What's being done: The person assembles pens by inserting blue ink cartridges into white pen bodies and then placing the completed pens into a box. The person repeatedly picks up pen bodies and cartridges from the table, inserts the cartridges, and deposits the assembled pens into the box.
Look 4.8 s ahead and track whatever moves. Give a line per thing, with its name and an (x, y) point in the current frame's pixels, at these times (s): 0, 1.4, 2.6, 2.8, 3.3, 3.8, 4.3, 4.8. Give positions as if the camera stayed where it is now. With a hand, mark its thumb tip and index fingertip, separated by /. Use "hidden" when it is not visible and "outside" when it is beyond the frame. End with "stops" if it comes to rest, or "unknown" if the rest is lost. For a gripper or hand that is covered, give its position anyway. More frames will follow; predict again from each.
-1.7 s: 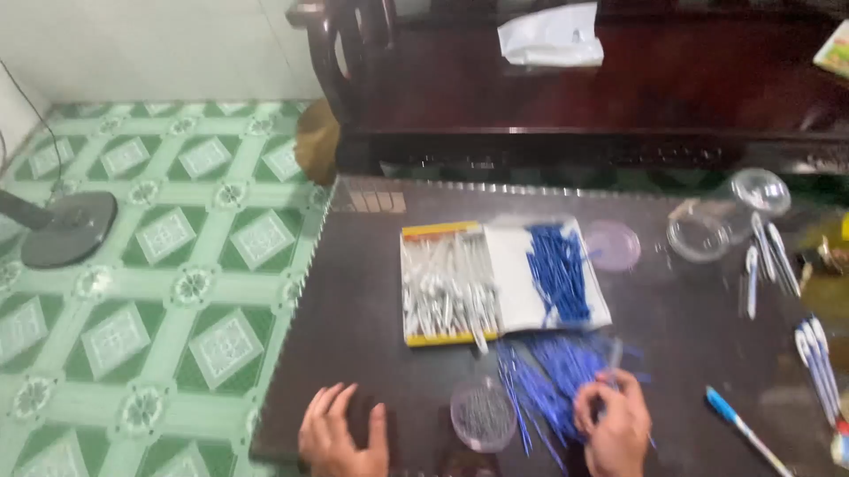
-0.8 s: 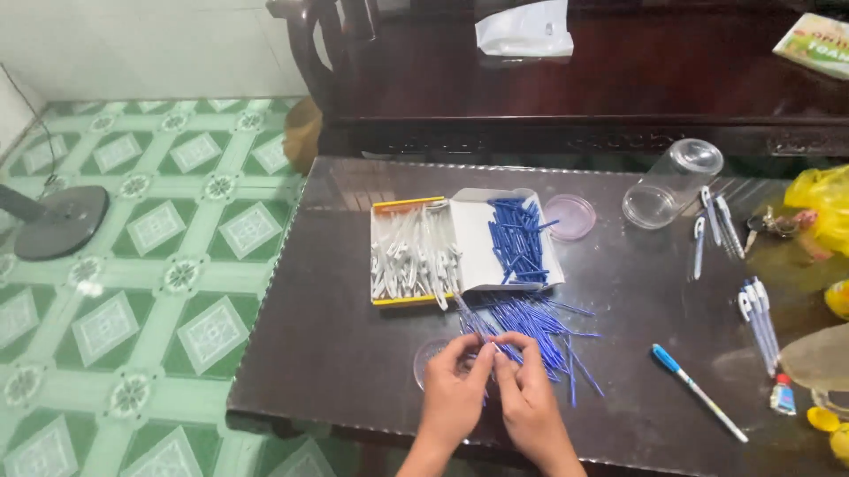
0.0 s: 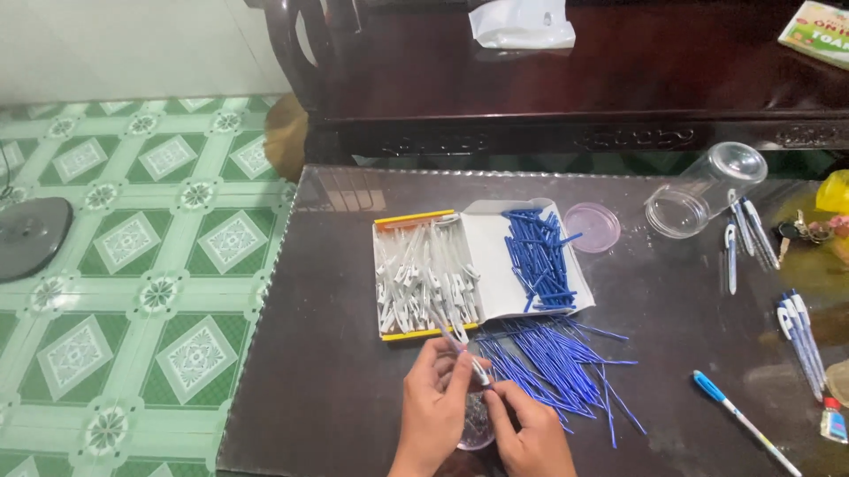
clear pen with white clip: (463, 355) (442, 352) (400, 284) hidden hidden hidden hidden hidden
clear pen with white clip: (796, 344) (796, 344) (758, 342) (748, 341) (525, 391) (437, 357) stops
left hand: (468, 353)/(469, 354) (456, 364)/(457, 365) (408, 312)/(403, 293) (416, 313)/(411, 293) (519, 408)/(521, 401) (447, 364)/(449, 364) (435, 346)/(442, 349) (432, 344)/(434, 350)
right hand: (490, 398)/(484, 403) (574, 396)/(575, 402) (761, 371)/(768, 371) (768, 381)/(772, 377) (536, 378)/(522, 376) (481, 394)/(476, 415) (486, 401)/(487, 404) (483, 404)/(485, 400)

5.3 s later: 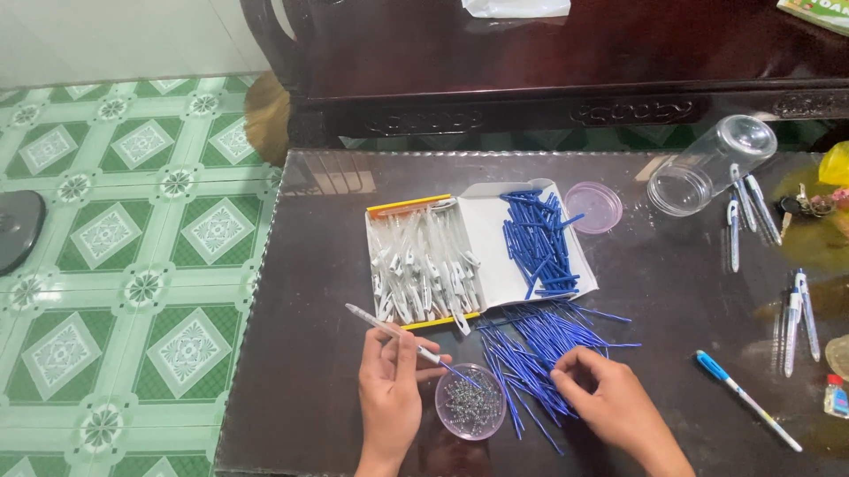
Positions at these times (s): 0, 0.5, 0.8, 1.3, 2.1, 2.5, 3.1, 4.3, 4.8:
clear pen with white clip: (393, 333) (426, 338) (427, 336) (450, 342) (415, 203) stops
clear pen with white clip: (792, 333) (792, 333) (792, 333) (792, 333) (785, 333) (768, 322) (428, 342) (386, 318) (433, 342)
thin blue ink cartridge: (459, 374) (479, 373) (525, 405) (576, 348) hidden hidden hidden hidden hidden
dark blue pen plunger: hidden hidden hidden hidden hidden hidden (471, 383) (539, 378) (542, 345)
thin blue ink cartridge: hidden hidden hidden hidden hidden hidden hidden (431, 360) (473, 388)
left hand: (407, 336)/(411, 339) (438, 338)/(443, 343) (441, 340)/(445, 344) (464, 357)/(459, 356) (484, 347)/(481, 333) (508, 376)/(506, 367) (436, 341)/(441, 346) (383, 312)/(395, 323) (432, 332)/(436, 339)
right hand: (555, 375)/(557, 383) (487, 375)/(483, 373) (529, 409)/(529, 418) (576, 353)/(569, 349) (762, 359)/(785, 358) (803, 341)/(808, 341) (479, 384)/(472, 414) (538, 381)/(545, 384) (491, 408)/(493, 416)

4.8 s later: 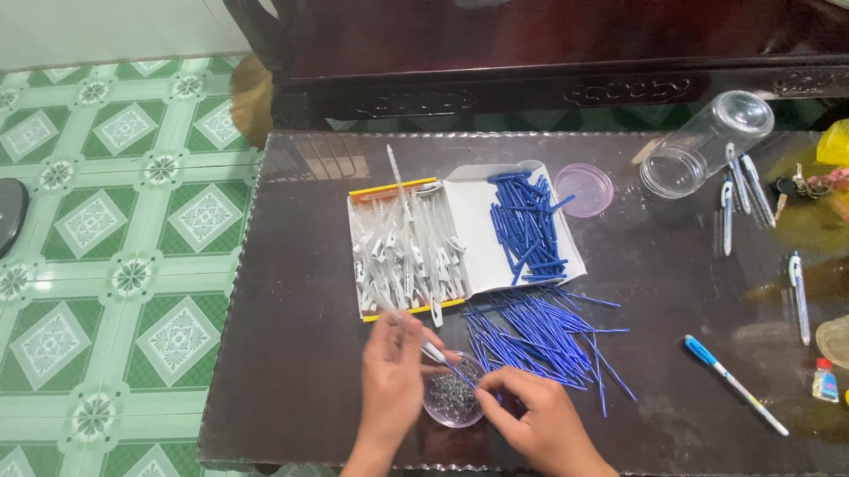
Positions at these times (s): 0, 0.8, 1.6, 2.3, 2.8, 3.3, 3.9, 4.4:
clear pen with white clip: (410, 334) (432, 335) (389, 254) hidden hidden hidden hidden hidden
clear pen with white clip: (800, 298) (800, 298) (800, 298) (800, 298) (800, 298) (800, 298) (782, 282) (509, 374)
dark blue pen plunger: (532, 331) (537, 278) hidden hidden hidden hidden hidden hidden
thin blue ink cartridge: (462, 376) hidden (540, 353) hidden hidden hidden hidden hidden
left hand: (418, 321)/(423, 328) (456, 361)/(447, 369) (391, 291)/(374, 261) (397, 296)/(392, 281) (424, 288)/(420, 273) (436, 305)/(417, 273) (418, 292)/(408, 279) (496, 374)/(498, 350)
right hand: (480, 396)/(482, 404) (530, 287)/(524, 290) (545, 364)/(536, 358) (531, 357)/(534, 365) (552, 279)/(549, 273) (620, 300)/(607, 299) (781, 286)/(796, 297) (517, 384)/(519, 374)

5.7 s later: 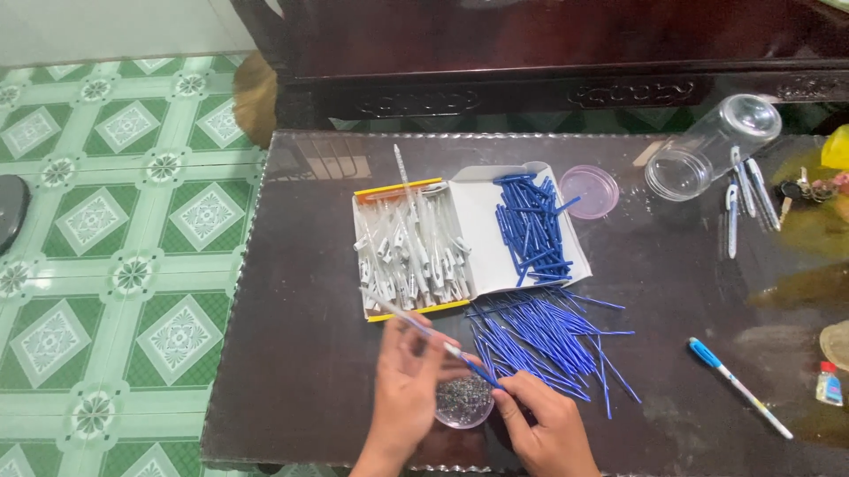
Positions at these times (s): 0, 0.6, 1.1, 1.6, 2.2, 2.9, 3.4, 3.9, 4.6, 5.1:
clear pen with white clip: (414, 323) (409, 328) (428, 327) (429, 333) (437, 359) (427, 349) (420, 322) (391, 287) (391, 250) hidden
dark blue pen plunger: (484, 376) (543, 353) hidden hidden hidden hidden hidden hidden hidden hidden
thin blue ink cartridge: hidden (459, 362) (473, 361) (494, 379) (523, 383) (507, 402) (577, 363) (587, 352) hidden hidden
left hand: (443, 338)/(435, 327) (438, 338)/(431, 332) (454, 335)/(448, 331) (452, 339)/(442, 334) (469, 361)/(465, 358) (461, 359)/(450, 366) (431, 350)/(429, 345) (408, 312)/(401, 291) (400, 269)/(395, 256) (417, 260)/(409, 240)
right hand: (496, 393)/(495, 399) (542, 357)/(537, 359) (482, 371)/(480, 366) (512, 392)/(503, 388) (529, 397)/(525, 392) (518, 412)/(519, 418) (580, 369)/(575, 369) (590, 360)/(589, 362) (453, 338)/(453, 335) (465, 418)/(467, 418)

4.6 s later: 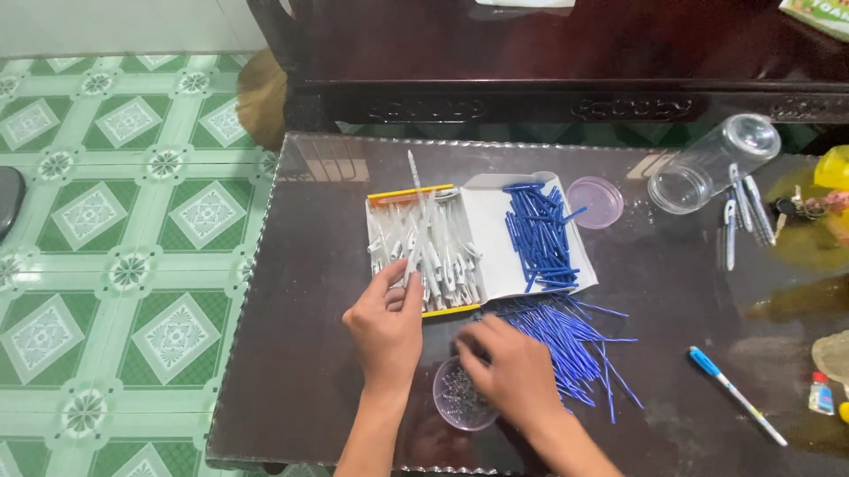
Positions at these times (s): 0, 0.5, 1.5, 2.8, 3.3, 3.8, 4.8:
clear pen with white clip: (730, 235) (730, 235) (730, 235) (532, 378) (447, 348) (447, 344) (398, 336)
left hand: (413, 277)/(407, 264) (429, 268)/(421, 248) (386, 369)/(350, 349) (409, 401)/(401, 376) (459, 346)/(455, 346) (461, 344)/(453, 345) (404, 333)/(406, 335)
right hand: (461, 347)/(461, 344) (471, 428)/(472, 428) (613, 450)/(608, 448) (556, 327)/(546, 322) (485, 361)/(484, 366) (487, 374)/(481, 391) (497, 405)/(497, 409)

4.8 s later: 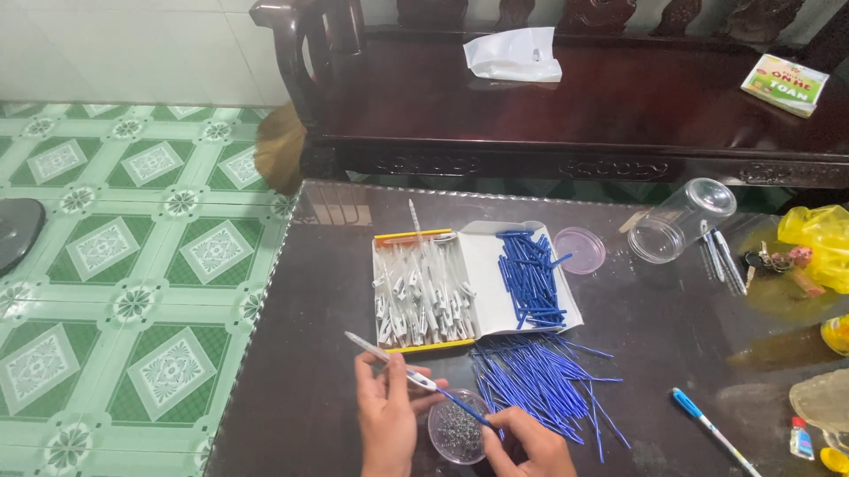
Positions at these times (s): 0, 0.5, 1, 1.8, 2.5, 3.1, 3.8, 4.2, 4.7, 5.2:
clear pen with white clip: (391, 362) (400, 359) (405, 359) (445, 368) (466, 307) hidden hidden hidden hidden hidden
clear pen with white clip: (712, 252) (712, 252) (712, 252) (712, 252) (712, 252) (712, 252) (720, 364) (474, 377) (450, 367) (380, 347)
dark blue pen plunger: (471, 412) (537, 321) hidden hidden hidden hidden hidden hidden hidden hidden
thin blue ink cartridge: (442, 392) (448, 400) (508, 441) hidden hidden hidden hidden hidden hidden hidden
left hand: (398, 357)/(399, 359) (406, 356)/(404, 359) (413, 355)/(410, 356) (456, 371)/(450, 376) (437, 357)/(439, 349) (427, 358)/(436, 359) (490, 386)/(485, 382) (488, 390)/(488, 392) (470, 368)/(469, 381) (399, 344)/(402, 348)
right hand: (484, 433)/(484, 437) (524, 333)/(526, 325) (519, 455)/(518, 452) (476, 424)/(473, 409) (477, 332)/(477, 318) (670, 292)/(673, 284) (737, 354)/(732, 344) (523, 392)/(514, 382) (485, 408)/(475, 433) (500, 426)/(496, 424)

